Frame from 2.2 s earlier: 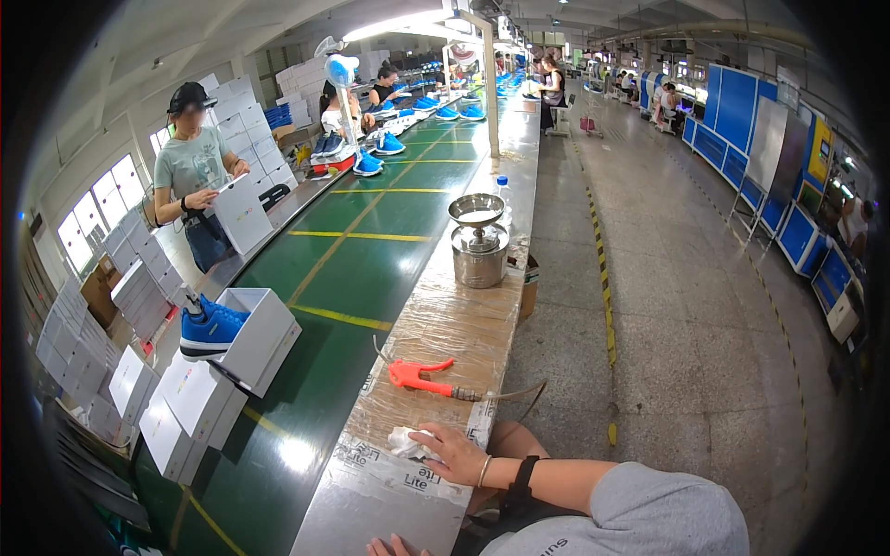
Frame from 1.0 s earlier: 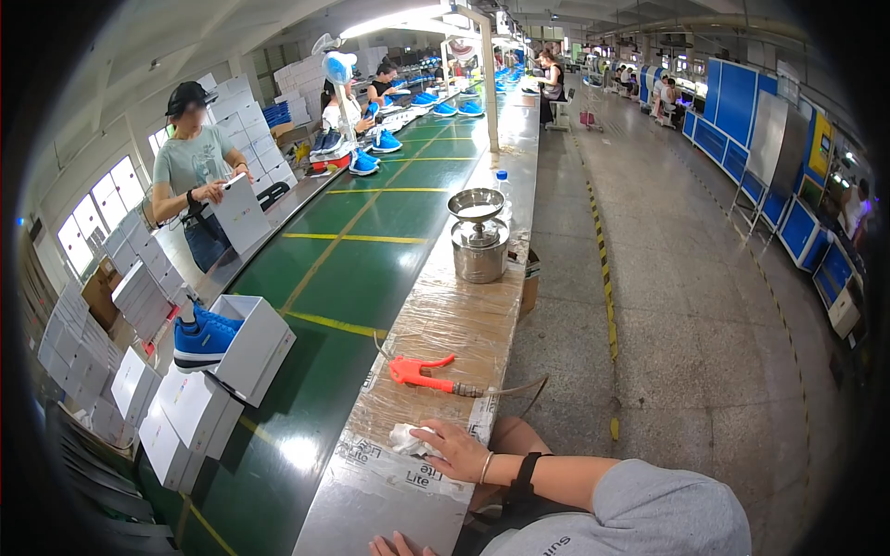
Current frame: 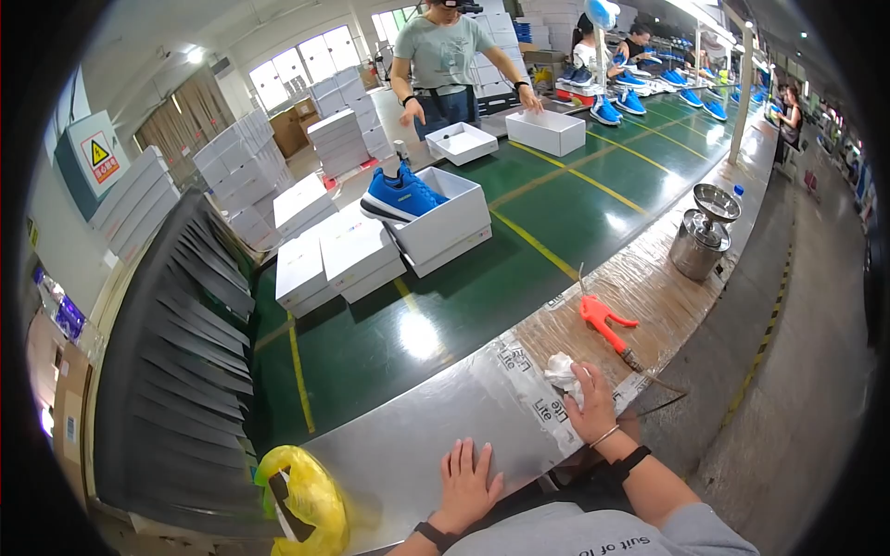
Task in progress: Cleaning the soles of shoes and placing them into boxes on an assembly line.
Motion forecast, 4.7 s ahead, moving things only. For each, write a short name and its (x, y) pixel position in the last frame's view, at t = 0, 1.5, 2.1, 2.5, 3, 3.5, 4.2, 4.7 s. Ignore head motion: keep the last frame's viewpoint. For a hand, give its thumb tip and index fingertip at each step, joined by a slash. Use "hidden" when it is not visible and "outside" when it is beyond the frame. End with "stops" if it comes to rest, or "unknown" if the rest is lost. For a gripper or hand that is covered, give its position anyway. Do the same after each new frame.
white cleaning cloth: (562, 373) (563, 375) (574, 387) (574, 387) (565, 383) (569, 374) (712, 203) (712, 206)
pair of bright blue sneakers: (402, 195) (402, 195) (401, 216) (396, 224) (379, 222) (436, 288) (479, 396) (478, 401)
left hand: (498, 477)/(488, 448) (443, 392)/(437, 366) (376, 188)/(377, 176) (368, 199)/(366, 200) (355, 206)/(358, 200) (380, 296)/(380, 283) (444, 420)/(426, 414) (421, 428)/(421, 390)
right hand: (570, 401)/(576, 367) (581, 395)/(576, 368) (586, 420)/(589, 389) (583, 423)/(586, 391) (573, 417)/(576, 387) (579, 397)/(581, 370) (722, 215)/(715, 195) (723, 220)/(716, 203)

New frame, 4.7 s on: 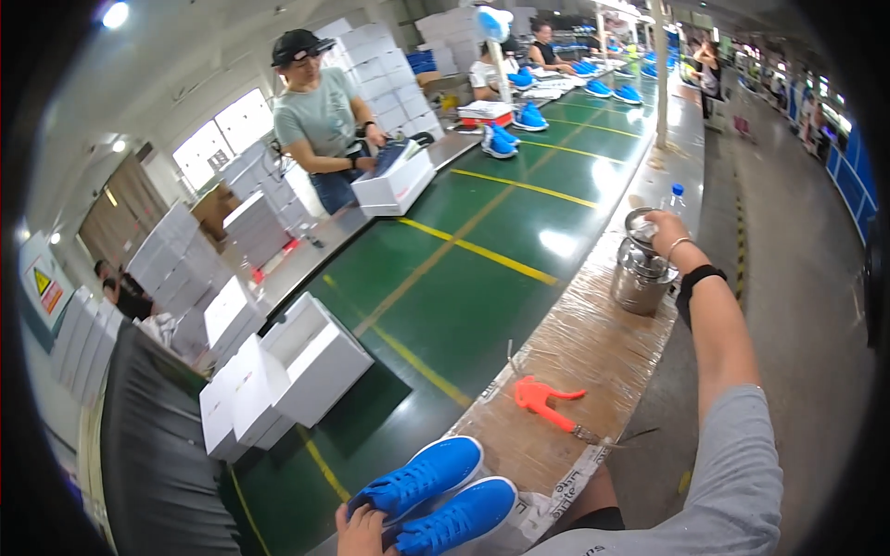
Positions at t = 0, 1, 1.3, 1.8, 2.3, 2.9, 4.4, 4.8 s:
white cleaning cloth: (644, 227) (526, 446) (421, 509) (369, 549) outside (470, 461) (533, 448) (542, 446)
pair of bright blue sneakers: (438, 498) (454, 513) (457, 523) (473, 506) (458, 499) (447, 508) (418, 499) (212, 416)
left hand: (388, 542)/(375, 512) (390, 527)/(428, 515) (407, 541)/(431, 534) (415, 548)/(428, 539) (425, 545)/(429, 530) (402, 526)/(430, 516) (366, 498)/(395, 495) (203, 413)/(210, 419)
right hand: (659, 237)/(647, 219) (546, 466)/(537, 441) (448, 517)/(413, 516) outside outside (494, 484)/(472, 477) (554, 465)/(533, 454) (557, 471)/(539, 457)

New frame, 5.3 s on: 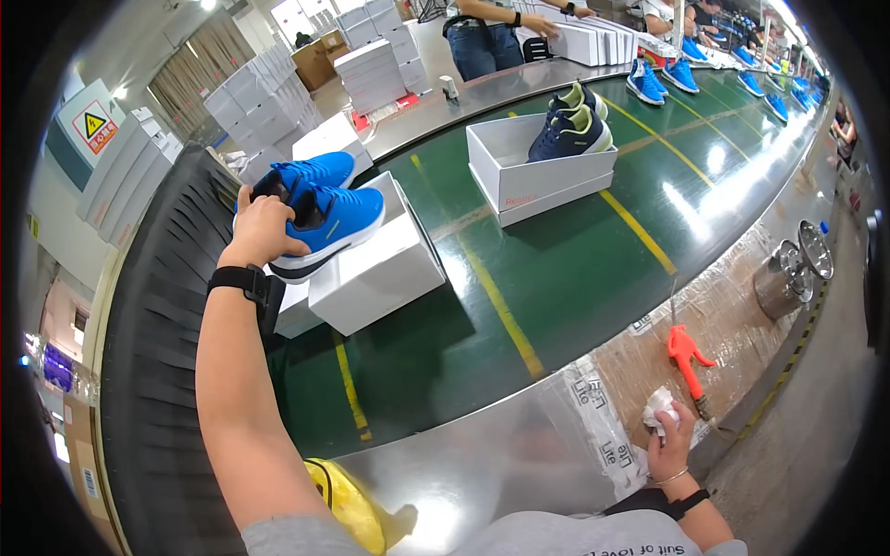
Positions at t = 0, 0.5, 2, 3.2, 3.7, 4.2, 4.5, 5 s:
red air blow gun: (686, 359) (686, 359) (686, 359) (680, 350) (700, 357) (612, 528) (598, 492) (617, 533)
pair of bright blue sneakers: (317, 208) (346, 228) (293, 248) stops
pair of navy and lime sneakers: (572, 125) (572, 125) (528, 192) (493, 434) (483, 443) (487, 431) (490, 429) (495, 423)
left hand: (302, 257)/(288, 226) (305, 250)/(300, 237) (552, 172)/(518, 154) (512, 512)/(524, 493) (521, 500)/(501, 469) (475, 490)/(495, 459) (475, 490)/(495, 458) (489, 479)/(500, 448)
right hand: (660, 437)/(660, 416) (661, 439)/(662, 418) (648, 444)/(649, 422) (668, 363)/(680, 333) (697, 373)/(705, 344) (608, 541)/(608, 514) (591, 505)/(598, 482) (615, 543)/(617, 522)

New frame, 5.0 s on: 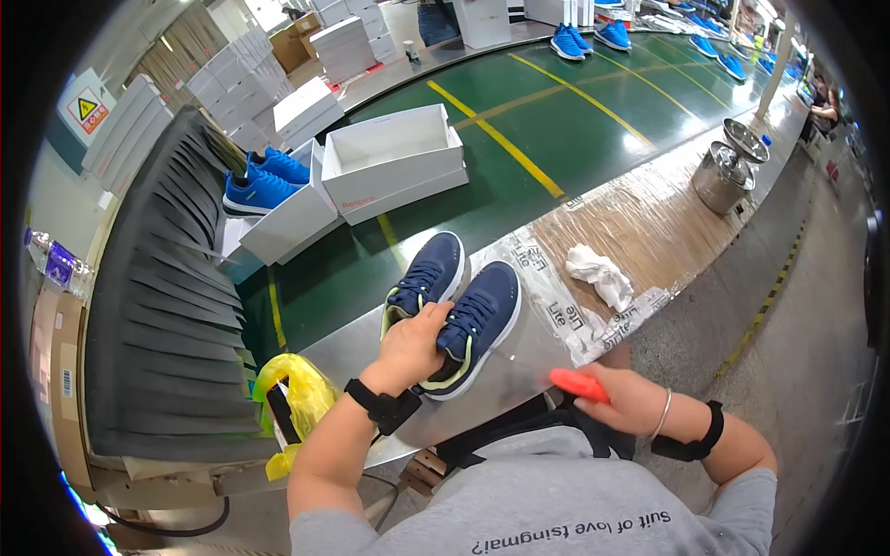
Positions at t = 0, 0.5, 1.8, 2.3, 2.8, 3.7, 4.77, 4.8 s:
red air blow gun: (578, 385) (566, 395) (518, 451) (678, 223) (642, 234) stops
pair of navy and lime sneakers: (452, 309) (398, 248) (418, 324) (434, 336) (443, 341) (439, 341) (443, 314) (443, 315)
left hand: (443, 344)/(450, 308) (364, 248)/(373, 245) (394, 328)/(414, 315) (424, 347)/(440, 335) (405, 350)/(417, 338) (423, 355)/(439, 347) (385, 327)/(401, 305) (384, 328)/(400, 305)
right hand: (580, 402)/(578, 379) (571, 410)/(568, 378) (531, 457)/(520, 430) (668, 239)/(679, 218) (651, 252)/(661, 231) (650, 253)/(661, 232) stops

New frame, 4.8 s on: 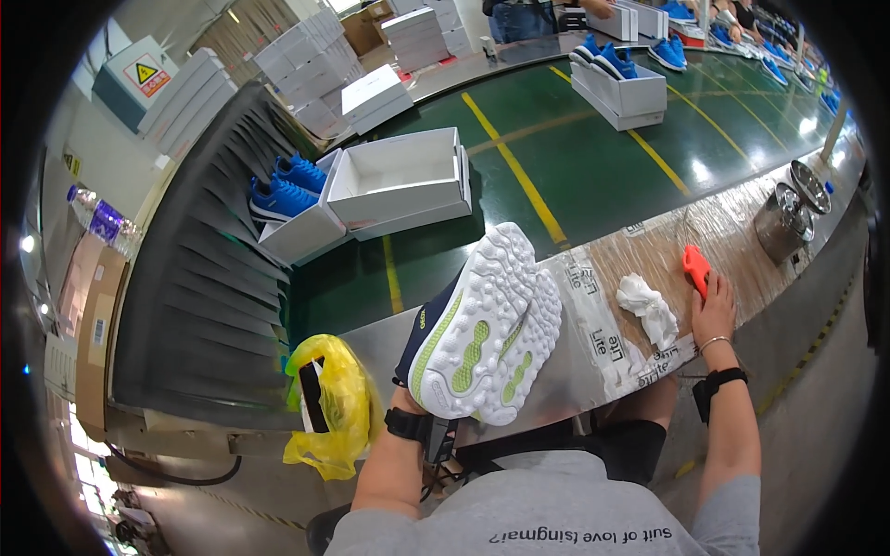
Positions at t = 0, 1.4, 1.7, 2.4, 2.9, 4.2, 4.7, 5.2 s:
white cleaning cloth: (647, 309) (511, 394) (605, 298) (545, 279) (483, 392) (631, 314) (631, 314) (636, 319)
pair of navy and lime sneakers: (485, 325) (505, 326) (517, 335) (521, 340) (526, 318) (386, 173) (373, 170) (373, 170)
white shoebox: (398, 182) (398, 182) (398, 182) (398, 182) (398, 182) (398, 182) (337, 190) (347, 170)
left hand: (424, 331)/(443, 309) (458, 341)/(486, 333) (472, 333)/(497, 333) (483, 343)/(505, 330) (512, 327)/(521, 304) (378, 154)/(369, 161) (352, 216)/(365, 232) (348, 199)/(365, 207)
right hand: (700, 295)/(713, 271) (546, 395)/(521, 376) (602, 316)/(598, 291) (547, 308)/(542, 278) (513, 410)/(479, 392) (629, 340)/(630, 312) (631, 337)/(632, 310) (636, 344)/(636, 317)

